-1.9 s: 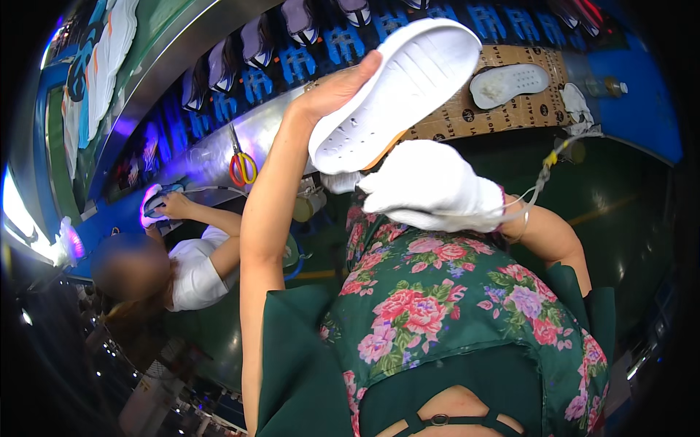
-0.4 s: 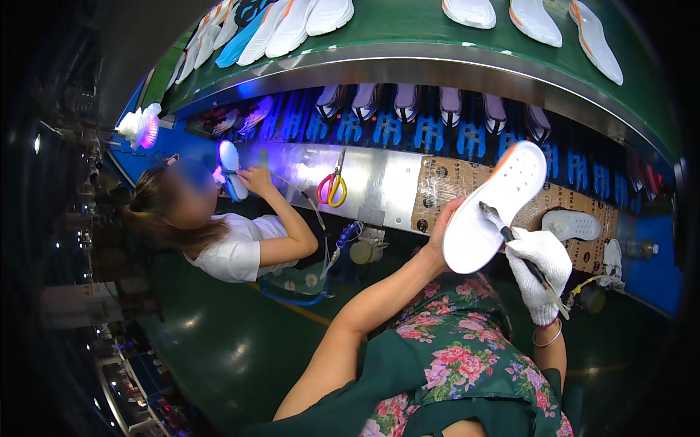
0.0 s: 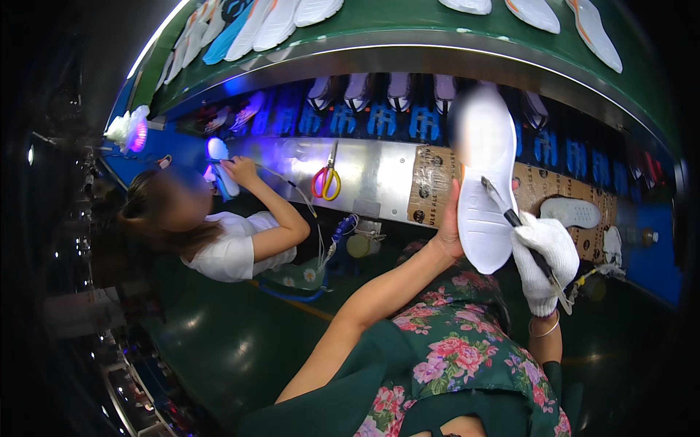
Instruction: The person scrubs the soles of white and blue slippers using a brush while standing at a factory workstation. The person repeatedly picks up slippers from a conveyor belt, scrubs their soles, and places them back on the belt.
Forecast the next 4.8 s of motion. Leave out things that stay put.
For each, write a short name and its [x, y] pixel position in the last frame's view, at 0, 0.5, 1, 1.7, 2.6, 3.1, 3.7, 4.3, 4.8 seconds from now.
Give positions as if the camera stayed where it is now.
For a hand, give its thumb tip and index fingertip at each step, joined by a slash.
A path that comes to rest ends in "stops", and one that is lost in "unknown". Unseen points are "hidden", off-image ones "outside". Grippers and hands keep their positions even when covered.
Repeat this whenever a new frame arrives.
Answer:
glue brush with black handle and tube: [515, 221] [538, 181] [529, 187] [510, 184] [473, 227] [485, 213] [471, 238] [485, 229] [490, 228]
white sole with orange stripe: [487, 180] [492, 193] [505, 191] [483, 161] [483, 141] [487, 149] [519, 168] [509, 159] [495, 154]
left hand: [448, 175]/[498, 167] [466, 195]/[500, 188] [474, 187]/[513, 184] [439, 155]/[493, 143] [440, 138]/[498, 130] [433, 120]/[512, 143] [477, 120]/[520, 153] [450, 115]/[521, 141] [446, 125]/[513, 147]
right hand: [517, 238]/[522, 233] [533, 213]/[540, 197] [528, 207]/[536, 197] [510, 209]/[514, 201] [481, 248]/[481, 240] [487, 245]/[488, 233] [469, 268]/[464, 256] [484, 255]/[488, 246] [498, 247]/[501, 236]

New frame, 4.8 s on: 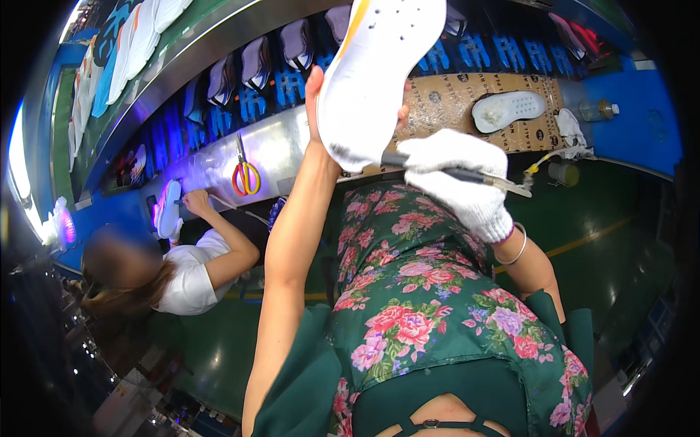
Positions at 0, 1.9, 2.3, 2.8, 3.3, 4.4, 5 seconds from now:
glue brush with black handle and tube: [394, 160] [465, 141] [437, 140] [409, 155] [408, 135] [416, 139] [415, 134]
white sole with orange stripe: [374, 74] [322, 125] [328, 153] [359, 133] [404, 94] [337, 150] [325, 150]
left hand: [304, 69]/[395, 59] [294, 137]/[333, 117] [307, 159]/[334, 144] [311, 153]/[370, 112] [366, 134]/[449, 112] [325, 146]/[341, 134] [316, 175]/[319, 144]
right hand: [414, 178]/[412, 164] [477, 144]/[479, 130] [450, 139]/[451, 128] [427, 176]/[431, 161] [421, 183]/[409, 163] [434, 139]/[430, 125] [431, 135]/[429, 123]

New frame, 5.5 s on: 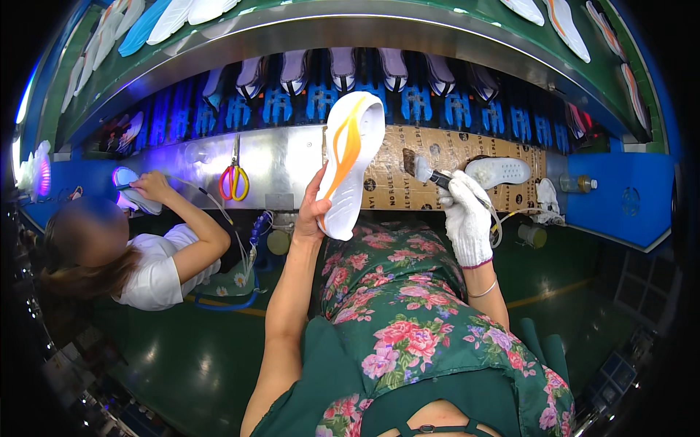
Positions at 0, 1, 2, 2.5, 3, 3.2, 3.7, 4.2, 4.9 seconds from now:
glue brush with black handle and tube: [441, 180] [428, 178] [419, 187] [433, 183] [473, 180] [427, 190] [427, 193] [458, 176] [395, 188]
white sole with orange stripe: [350, 164] [324, 183] [332, 192] stops
white sole with orange stripe: [212, 8] [212, 8] outside outside [334, 183] [364, 216] [375, 208] [395, 187] [369, 172]
left hand: [327, 204]/[336, 162] [306, 167]/[312, 145] outside [213, 44]/[202, 35] [288, 117]/[254, 69] [363, 142]/[365, 111] [336, 181]/[412, 208] [360, 171]/[419, 157] [335, 161]/[384, 152]
right hand: [456, 184]/[454, 171] [443, 183]/[443, 172] [433, 192]/[433, 182] [450, 188]/[447, 180] [487, 192]/[488, 176] [444, 200]/[442, 183] [439, 210]/[442, 194] [444, 196]/[449, 168] [411, 216]/[413, 202]

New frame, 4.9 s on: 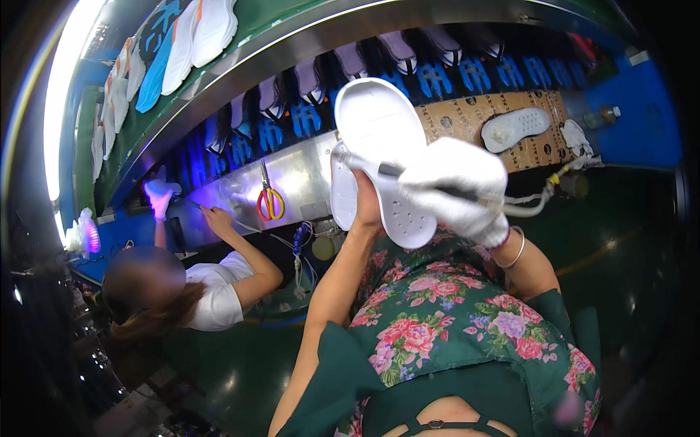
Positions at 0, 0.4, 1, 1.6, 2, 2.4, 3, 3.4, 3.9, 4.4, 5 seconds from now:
glue brush with black handle and tube: [390, 170] [397, 184] [379, 203] [409, 191] [432, 202] [441, 212] [454, 196] [450, 198] [448, 191] [450, 218] [475, 134]
white sole with orange stripe: [385, 162] [361, 153] [344, 132] [356, 115] [394, 114] [441, 142] [447, 155] [443, 150] [450, 156] [439, 160] [442, 145]
left hand: [346, 160]/[393, 139] [304, 154]/[364, 118] [292, 139]/[386, 118] [306, 113]/[392, 86] [347, 96]/[428, 88] [425, 111]/[442, 125] [463, 121]/[447, 139] [455, 114]/[443, 129] [464, 123]/[445, 140] [454, 121]/[448, 153] [430, 129]/[448, 113]
right hand: [415, 192]/[411, 179] [406, 202]/[397, 185] [403, 229]/[390, 218] [425, 223]/[416, 215] [445, 230]/[440, 221] [458, 235]/[452, 233] [470, 219]/[460, 214] [470, 212]/[462, 202] [470, 206]/[460, 202] [475, 233]/[466, 228] [489, 146]/[484, 134]

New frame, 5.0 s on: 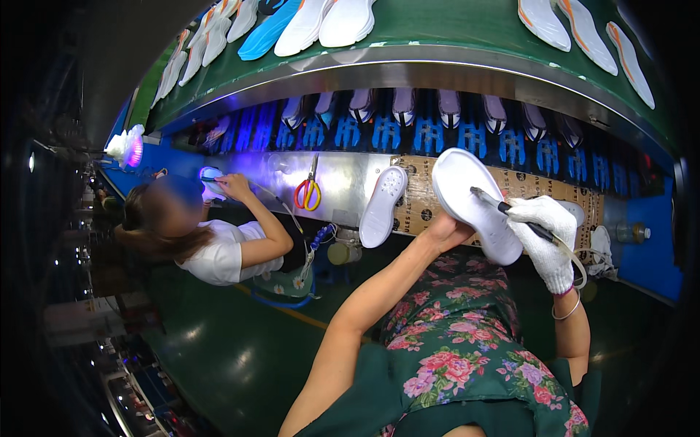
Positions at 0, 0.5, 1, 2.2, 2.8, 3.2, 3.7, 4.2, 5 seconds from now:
glue brush with black handle and tube: [506, 209] [494, 223] [473, 199] [478, 226] [465, 246] [476, 237] [468, 242] [463, 250] [483, 248]
white sole with orange stripe: [477, 206] [473, 203] [459, 208] [462, 196] [467, 189] [476, 173] [500, 162] [531, 178] [518, 181]
left hand: [472, 189]/[494, 181] [425, 208]/[469, 195] [422, 214]/[466, 191] [421, 198]/[469, 184] [412, 188]/[475, 175] [415, 182]/[477, 165] [421, 158]/[494, 162] [444, 139]/[511, 158] [451, 140]/[508, 163]
right hand: [514, 224]/[514, 212] [500, 239]/[504, 229] [477, 249]/[487, 217] [474, 262]/[478, 238] [470, 270]/[472, 257] [483, 255]/[484, 247] [472, 270]/[468, 259] [468, 278]/[465, 270] [493, 259]/[493, 245]

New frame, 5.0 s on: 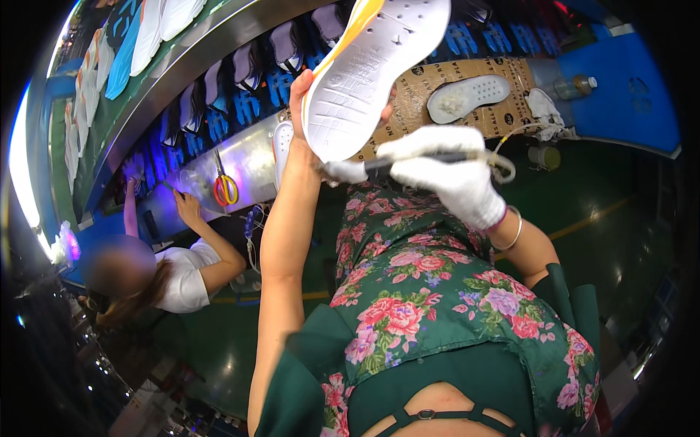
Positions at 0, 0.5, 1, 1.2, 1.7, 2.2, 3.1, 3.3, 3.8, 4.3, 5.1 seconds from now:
glue brush with black handle and tube: [377, 165] [437, 52] [372, 168] [378, 164] [443, 134] [420, 131] [406, 124] [357, 172] [364, 168] [365, 102] [345, 146]
white sole with orange stripe: [370, 71] [379, 102] [347, 68] [345, 59] outside outside outside hidden hidden hidden hidden
white sole with orange stripe: [180, 14] [180, 14] [180, 14] [180, 14] [180, 14] [180, 14] [244, 161] [332, 196] [347, 169] [366, 153] [328, 136]
left hand: [294, 71]/[375, 60] [332, 96]/[389, 89] [290, 85]/[365, 61] [279, 82]/[359, 53] [172, 48]/outside outside [166, 158]/[162, 133] [279, 130]/[301, 115] [296, 157]/[358, 130] [318, 149]/[369, 113] [281, 144]/[330, 104]
right hand: [396, 172]/[389, 156] [431, 63]/[430, 47] [391, 186]/[384, 176] [396, 180]/[392, 163] [462, 139]/[457, 123] [435, 137]/[433, 124] [424, 148]/[425, 133] [387, 202]/[371, 197] [385, 192]/[378, 184] [386, 152]/[369, 125] [371, 184]/[353, 170]

